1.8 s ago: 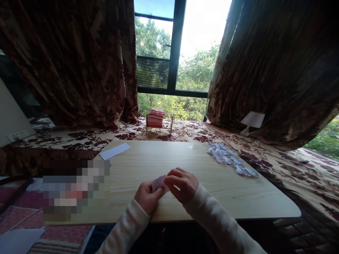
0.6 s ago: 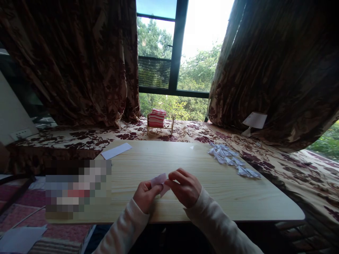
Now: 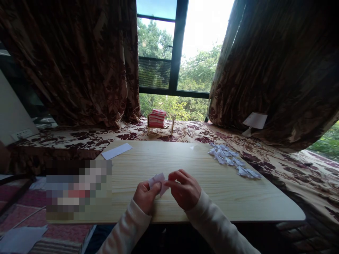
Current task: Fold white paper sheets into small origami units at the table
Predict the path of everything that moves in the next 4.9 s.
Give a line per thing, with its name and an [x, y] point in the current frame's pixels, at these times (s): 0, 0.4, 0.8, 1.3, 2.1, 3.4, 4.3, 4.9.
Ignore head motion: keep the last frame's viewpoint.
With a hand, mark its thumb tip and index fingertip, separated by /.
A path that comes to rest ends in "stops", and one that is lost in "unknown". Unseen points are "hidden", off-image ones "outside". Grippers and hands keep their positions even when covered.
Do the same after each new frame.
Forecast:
small folded white paper: [159, 182] [160, 181] [163, 188] [156, 175] [157, 177] [163, 181] [166, 184] [166, 184]
left hand: [164, 183]/[165, 188] [165, 182]/[166, 188] [169, 188]/[167, 194] [157, 174]/[159, 173] [157, 174]/[159, 176] [166, 180]/[168, 179] [170, 183]/[171, 185] [168, 183]/[167, 190]
right hand: [173, 183]/[165, 186] [168, 182]/[168, 185] [168, 181]/[170, 189] [169, 182]/[162, 173] [167, 183]/[159, 180] [171, 179]/[168, 180] [172, 178]/[170, 182] [170, 180]/[171, 187]

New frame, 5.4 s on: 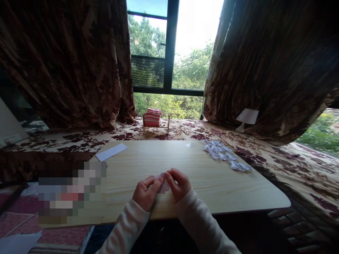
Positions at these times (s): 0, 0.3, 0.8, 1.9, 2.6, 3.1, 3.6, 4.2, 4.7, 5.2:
small folded white paper: [163, 183] [162, 183] [159, 184] [158, 180] stops
left hand: [163, 179]/[166, 184] [163, 181]/[164, 186] [162, 183]/[162, 191] [161, 180]/[161, 183] [161, 180]/[162, 180] [162, 180]/[163, 180] [162, 182]/[164, 182] [160, 182]/[163, 182] [160, 180]/[162, 184] [161, 179]/[160, 188]
right hand: [166, 175]/[166, 181] [165, 175]/[165, 182] [163, 175]/[166, 185] [164, 177]/[165, 174] [164, 178]/[164, 175] [167, 179]/[165, 178] [168, 180]/[164, 183] [166, 179]/[163, 183] [167, 180]/[161, 183] [164, 179]/[165, 185]

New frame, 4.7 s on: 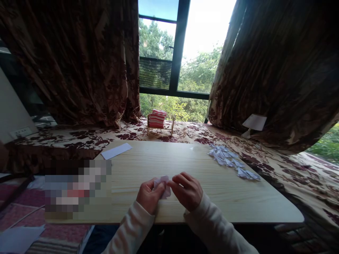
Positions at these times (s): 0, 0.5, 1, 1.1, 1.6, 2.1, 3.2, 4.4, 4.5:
small folded white paper: [163, 185] [163, 184] [161, 181] [164, 175] [161, 178] [163, 181] [164, 183] [167, 184] [168, 183]
left hand: [166, 183]/[167, 187] [167, 182]/[166, 191] [165, 181]/[166, 185] [164, 178]/[166, 181] [163, 179]/[164, 179] [165, 182]/[167, 181] [167, 183]/[170, 184] [172, 185]/[171, 187] [172, 184]/[172, 183]
right hand: [173, 183]/[168, 186] [170, 182]/[171, 188] [169, 180]/[169, 187] [171, 178]/[170, 184] [171, 185]/[170, 177] [172, 188]/[166, 179] [173, 185]/[170, 186] [175, 178]/[178, 190] [177, 176]/[176, 188]

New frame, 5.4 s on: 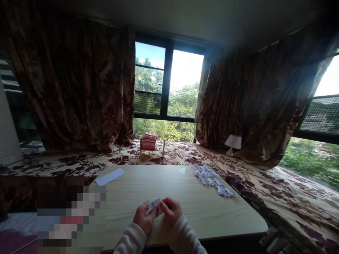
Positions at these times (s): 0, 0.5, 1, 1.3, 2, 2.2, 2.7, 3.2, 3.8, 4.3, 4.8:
small folded white paper: [155, 206] [156, 205] [157, 207] [155, 210] [153, 204] [154, 205] [155, 205] [155, 210] [155, 206] [161, 196] [158, 198]
left hand: [161, 204]/[160, 209] [161, 208]/[161, 207] [159, 206]/[160, 206] [161, 209]/[161, 211] [156, 203]/[158, 203] [154, 203]/[157, 204] [154, 203]/[157, 203] [160, 211]/[158, 217] [154, 201]/[156, 203] [151, 199]/[150, 195] [155, 195]/[157, 202]
right hand: [160, 202]/[160, 208] [161, 202]/[162, 208] [161, 203]/[162, 209] [158, 203]/[157, 203] [161, 199]/[158, 205] [159, 202]/[159, 208] [160, 201]/[160, 206] [158, 204]/[160, 212] [160, 202]/[159, 207] [167, 195]/[165, 197] [161, 202]/[157, 204]

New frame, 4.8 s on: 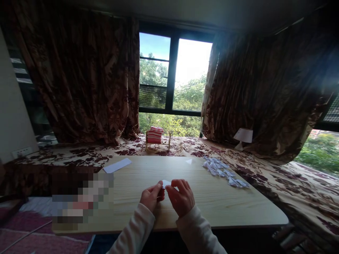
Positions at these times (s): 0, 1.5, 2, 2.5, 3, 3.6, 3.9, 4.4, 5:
left hand: [162, 181]/[165, 188] [163, 186]/[165, 190] [165, 189]/[168, 192] [166, 190]/[166, 194] [166, 189]/[166, 193] [162, 186]/[164, 189] [161, 185]/[162, 189] [163, 187]/[164, 189] [167, 190]/[168, 191]

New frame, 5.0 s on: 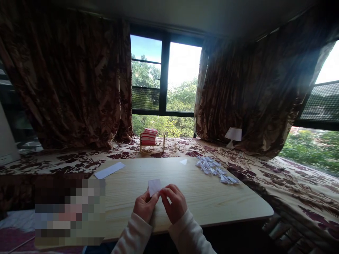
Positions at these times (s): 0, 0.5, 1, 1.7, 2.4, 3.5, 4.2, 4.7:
small folded white paper: [155, 187] [153, 187] [154, 188] [155, 188] [160, 187] [167, 196] [162, 193] [162, 198]
left hand: [160, 192]/[161, 194] [160, 193]/[160, 197] [161, 193]/[160, 202] [162, 194]/[162, 192] [161, 194]/[162, 198] [164, 196]/[165, 200] [160, 192]/[162, 193] [161, 191]/[163, 191]
right hand: [163, 193]/[160, 195] [164, 193]/[162, 198] [161, 193]/[161, 196] [161, 192]/[163, 199] [163, 191]/[166, 199] [170, 190]/[169, 191] [168, 191]/[168, 192] [168, 193]/[166, 194]

